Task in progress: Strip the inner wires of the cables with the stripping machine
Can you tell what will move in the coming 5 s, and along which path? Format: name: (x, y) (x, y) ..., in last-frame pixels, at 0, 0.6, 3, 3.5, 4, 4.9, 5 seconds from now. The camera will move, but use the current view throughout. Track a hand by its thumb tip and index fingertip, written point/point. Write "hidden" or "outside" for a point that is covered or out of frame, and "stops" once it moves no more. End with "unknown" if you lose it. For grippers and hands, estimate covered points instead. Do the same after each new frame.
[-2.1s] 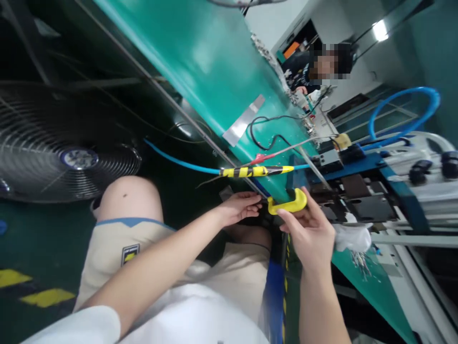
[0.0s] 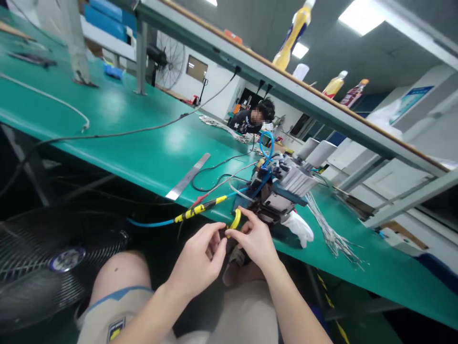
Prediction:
yellow C-clamp: (235, 221) (203, 232) (190, 163) stops
pneumatic wire stripping machine: (281, 189) (281, 189) (270, 184) (273, 186) (280, 187) (277, 184) (281, 188)
left hand: (225, 237)/(229, 224) (225, 234)/(222, 236) unknown
right hand: (227, 228)/(235, 207) (265, 246)/(262, 226) (287, 167)/(286, 170) (287, 168)/(288, 170) (311, 194)/(307, 192) (282, 242)/(295, 231) (286, 243)/(299, 235)

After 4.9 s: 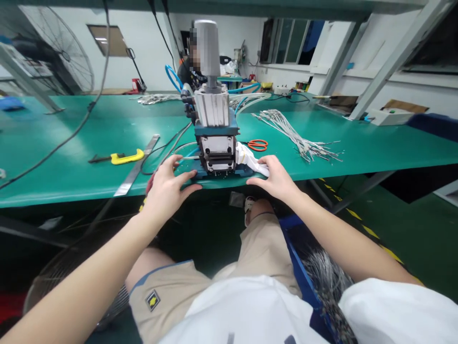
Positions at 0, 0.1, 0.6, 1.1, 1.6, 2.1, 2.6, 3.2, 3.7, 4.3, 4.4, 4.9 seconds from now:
left hand: (201, 187)/(198, 178) (198, 188)/(197, 178) (199, 186)/(192, 173) (203, 179)/(190, 163) unknown
right hand: (248, 182)/(257, 166) (249, 182)/(259, 168) (247, 176)/(247, 168) (245, 107)/(235, 101) (231, 92)/(214, 96) (231, 98)/(215, 100) (273, 93)/(243, 100) (260, 162)/(258, 165) (302, 132)/(266, 142) (259, 157)/(254, 156) (259, 155)/(259, 161) (261, 155)/(250, 143)

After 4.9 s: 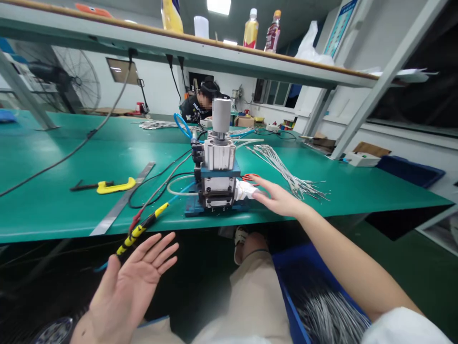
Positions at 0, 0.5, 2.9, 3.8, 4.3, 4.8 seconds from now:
yellow C-clamp: (114, 188) (114, 188) (150, 255) (234, 231) stops
left hand: (116, 250)/(159, 235) (161, 257)/(185, 254) (154, 277)/(147, 267) (205, 196)/(192, 173) (206, 195)/(204, 181) (207, 194)/(202, 182)
right hand: (257, 193)/(247, 180) (254, 187)/(244, 182) (225, 257)/(220, 253) (242, 229)/(237, 231) (238, 228)/(236, 230) (241, 231)/(239, 234)

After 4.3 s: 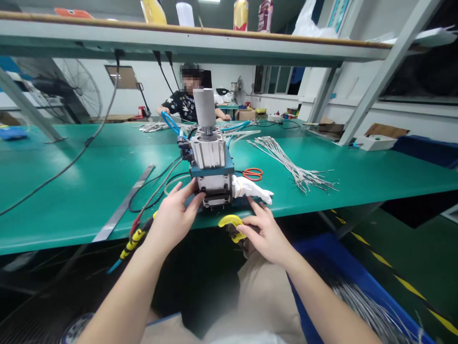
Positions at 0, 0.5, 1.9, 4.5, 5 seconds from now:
yellow C-clamp: (233, 227) (234, 230) (257, 141) (234, 152) (236, 150)
pneumatic wire stripping machine: (212, 169) (211, 169) (215, 160) stops
left hand: (202, 194)/(200, 180) (202, 193)/(197, 180) (221, 173)/(172, 147) (233, 170)/(191, 138) unknown
right hand: (238, 226)/(236, 227) (241, 229)/(240, 232) (246, 145)/(246, 145) (229, 146)/(224, 142) (230, 146)/(224, 145)

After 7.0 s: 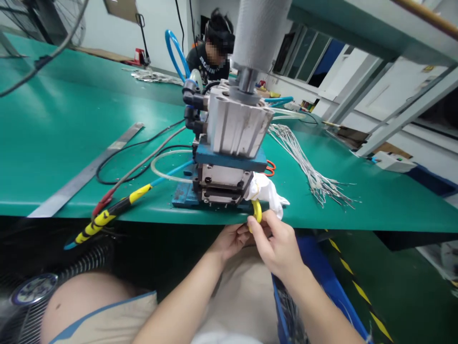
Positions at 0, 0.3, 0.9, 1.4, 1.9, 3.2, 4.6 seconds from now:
yellow C-clamp: (257, 213) (258, 216) (257, 215) (263, 215) (261, 220) (259, 219) (257, 225)
left hand: (245, 215)/(246, 219) (243, 216)/(243, 218) (239, 225)/(242, 223) (240, 222)/(247, 227) (239, 225)/(239, 219) (238, 218)/(237, 217) (241, 220)/(243, 221)

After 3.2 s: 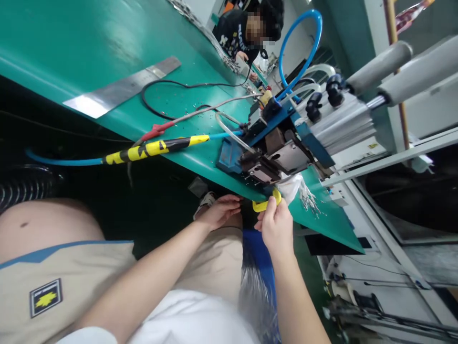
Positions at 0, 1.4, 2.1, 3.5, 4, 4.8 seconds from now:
left hand: (239, 199)/(238, 199) (240, 202)/(242, 203) (238, 209)/(239, 201) (227, 192)/(241, 207) (238, 197)/(239, 207) (242, 206)/(244, 197)

